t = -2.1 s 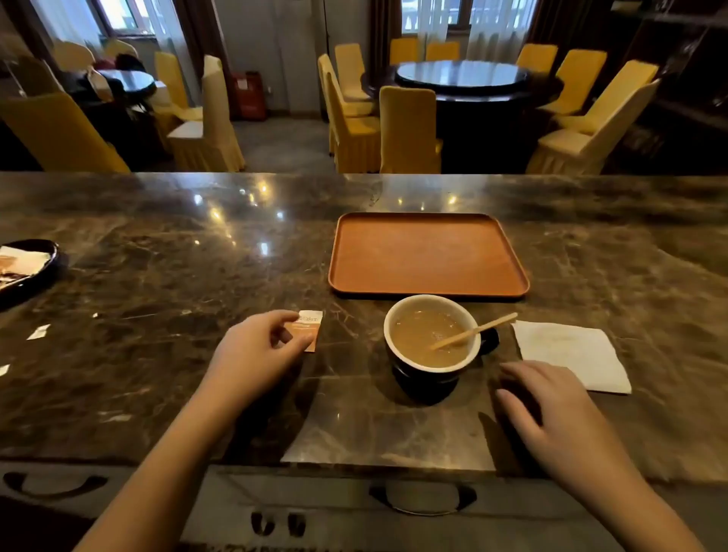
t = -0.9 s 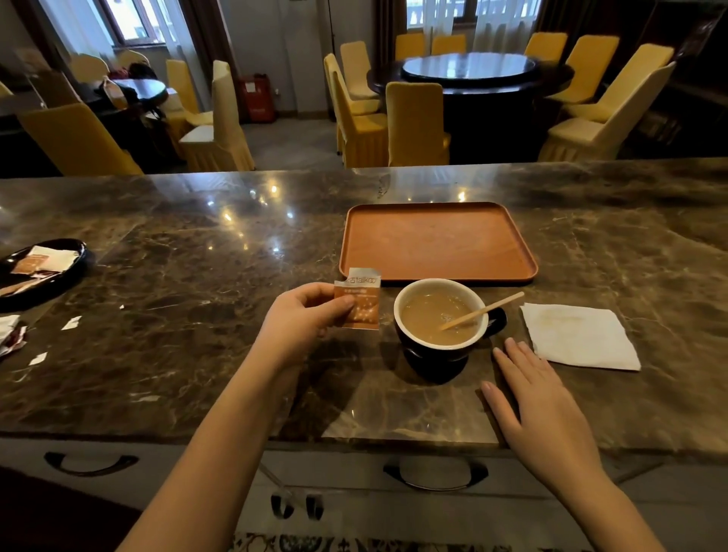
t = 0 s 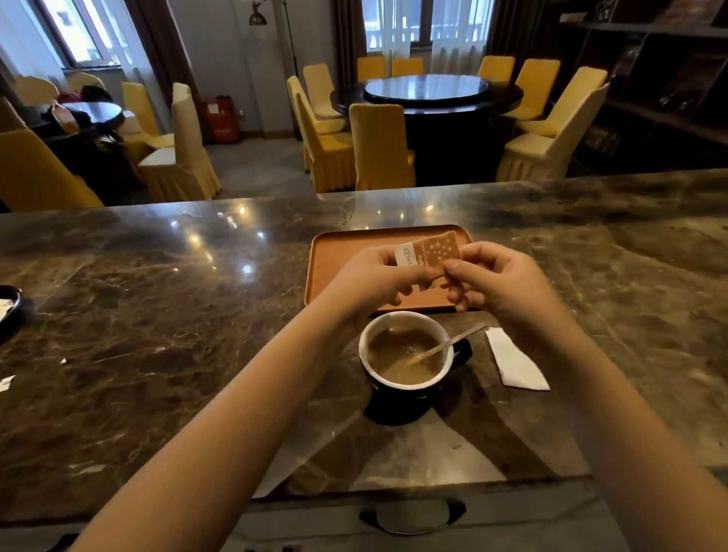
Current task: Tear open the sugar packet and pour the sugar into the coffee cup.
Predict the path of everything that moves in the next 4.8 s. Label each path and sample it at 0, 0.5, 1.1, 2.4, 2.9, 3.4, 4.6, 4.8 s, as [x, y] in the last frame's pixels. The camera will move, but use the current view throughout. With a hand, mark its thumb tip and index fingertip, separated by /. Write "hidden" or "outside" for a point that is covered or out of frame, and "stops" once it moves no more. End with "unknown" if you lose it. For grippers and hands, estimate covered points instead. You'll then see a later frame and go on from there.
orange and white sugar packet: [429, 254] [407, 277] [399, 294] [406, 293] stops
left hand: [434, 269]/[433, 269] [401, 277]/[401, 283] [395, 294]/[391, 304] [407, 299]/[400, 306] [407, 299]/[401, 306] [409, 299]/[403, 306] [409, 300]/[407, 302] [411, 300]/[409, 300]
right hand: [446, 264]/[439, 261] [415, 274]/[412, 275] [414, 292]/[412, 293] stops

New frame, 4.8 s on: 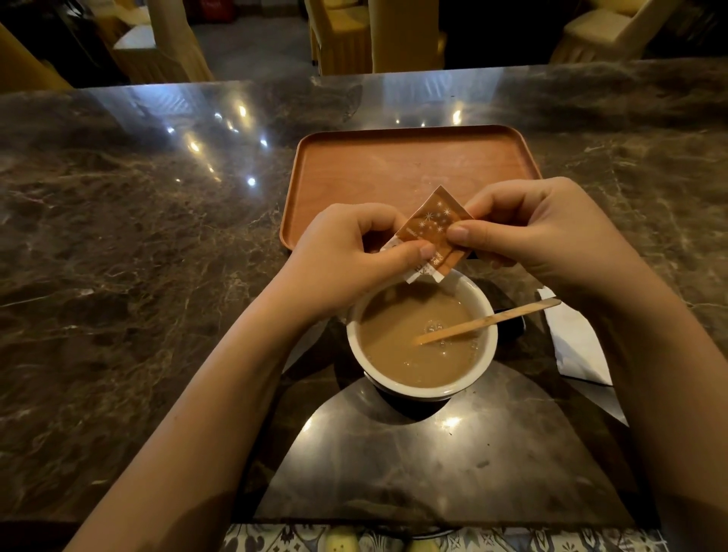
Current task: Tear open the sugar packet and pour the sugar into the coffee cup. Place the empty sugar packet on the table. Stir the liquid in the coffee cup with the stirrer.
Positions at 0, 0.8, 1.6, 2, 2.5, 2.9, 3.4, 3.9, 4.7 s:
orange and white sugar packet: [432, 233] [444, 210] [260, 278] [232, 349] [226, 351] [227, 335] [218, 337] [207, 340] [207, 340]
wooden stirrer: [488, 321] [488, 321] [488, 321] [488, 321] [482, 328] [477, 308] [458, 313] [494, 310] [478, 300]
left hand: [437, 245]/[433, 245] [414, 198]/[423, 188] [256, 287]/[273, 248] [217, 333]/[238, 310] [216, 341]/[211, 328] [219, 328]/[205, 318] [248, 334]/[246, 301] [348, 381]/[333, 312] [352, 384]/[331, 310]
right hand: [449, 229]/[440, 231] [479, 198]/[449, 200] [285, 324]/[252, 256] [231, 315]/[231, 310] [545, 311]/[539, 299] [520, 290]/[505, 275] [502, 282]/[464, 309] [529, 297]/[495, 313] [512, 292]/[477, 304]

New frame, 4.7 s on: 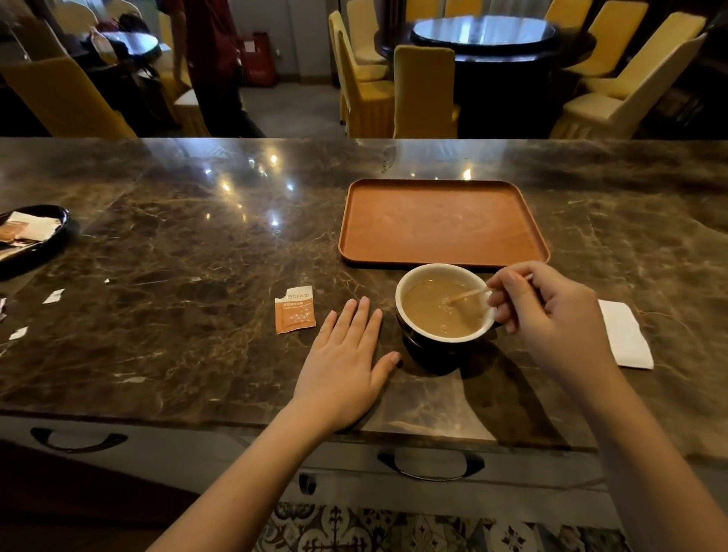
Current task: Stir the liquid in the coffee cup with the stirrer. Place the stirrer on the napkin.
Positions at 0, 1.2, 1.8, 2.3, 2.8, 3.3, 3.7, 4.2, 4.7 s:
wooden stirrer: [485, 290] [500, 312] [464, 299] [506, 296] [515, 275] [525, 289] [545, 294] [566, 306] [661, 307]
right hand: [505, 273]/[484, 282] [515, 287]/[497, 306] [482, 289]/[464, 297] [525, 276]/[506, 291] [542, 269]/[515, 260] [556, 285]/[531, 279] [587, 289]/[554, 285] [617, 293]/[579, 295] outside/[676, 295]

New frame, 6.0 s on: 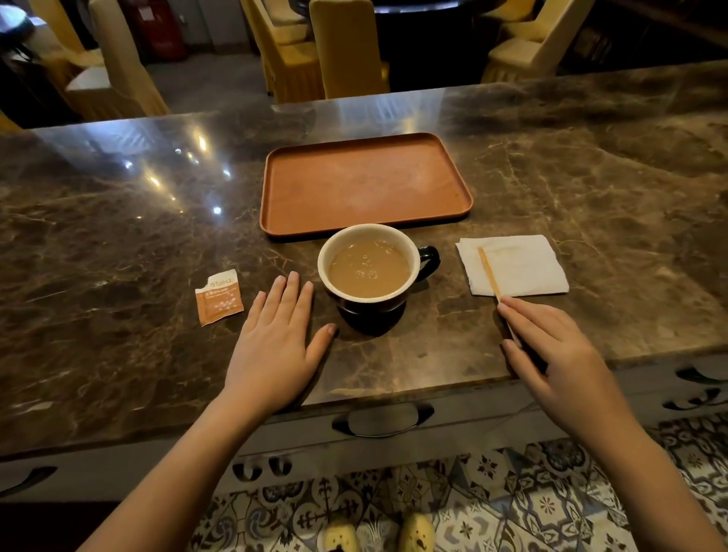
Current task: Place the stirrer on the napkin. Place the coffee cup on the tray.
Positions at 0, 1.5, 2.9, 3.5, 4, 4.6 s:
black coffee cup with white interior: [369, 273] [370, 273] [375, 217] [357, 171] stops
right hand: [504, 341]/[497, 301] [421, 264]/[404, 255] [423, 211]/[412, 209] [396, 167]/[391, 169] [394, 162]/[389, 166] [397, 161]/[393, 161]

